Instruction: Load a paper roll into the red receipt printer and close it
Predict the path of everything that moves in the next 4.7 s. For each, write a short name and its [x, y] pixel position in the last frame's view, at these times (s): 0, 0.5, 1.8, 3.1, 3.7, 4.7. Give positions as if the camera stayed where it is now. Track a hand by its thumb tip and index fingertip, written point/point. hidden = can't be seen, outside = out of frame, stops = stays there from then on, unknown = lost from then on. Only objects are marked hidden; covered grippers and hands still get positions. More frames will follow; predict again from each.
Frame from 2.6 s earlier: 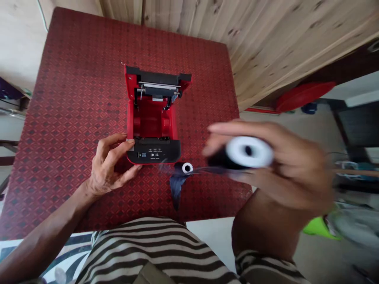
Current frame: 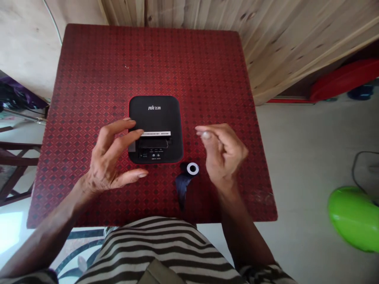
black paper roll with white core: hidden hidden [147, 127] [197, 130] stops
dark paper roll with loose blue tail: [190, 170] [190, 170] [190, 170] [192, 170] [145, 128] [139, 129]
left hand: [148, 175]/[144, 136] [141, 166]/[134, 148] [143, 165]/[135, 146] [143, 163]/[136, 144] [142, 165]/[134, 147] [127, 111]/[113, 58]
right hand: [201, 135]/[191, 132] [187, 133]/[183, 137] [152, 122]/[148, 127] [192, 175]/[191, 159] [159, 128]/[150, 131] [154, 143]/[147, 146]

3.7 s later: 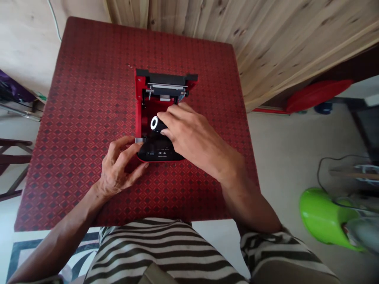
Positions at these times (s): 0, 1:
left hand: [146, 162]/[142, 143] [143, 105]/[134, 53]
right hand: [166, 127]/[156, 129] [162, 140]/[155, 143]

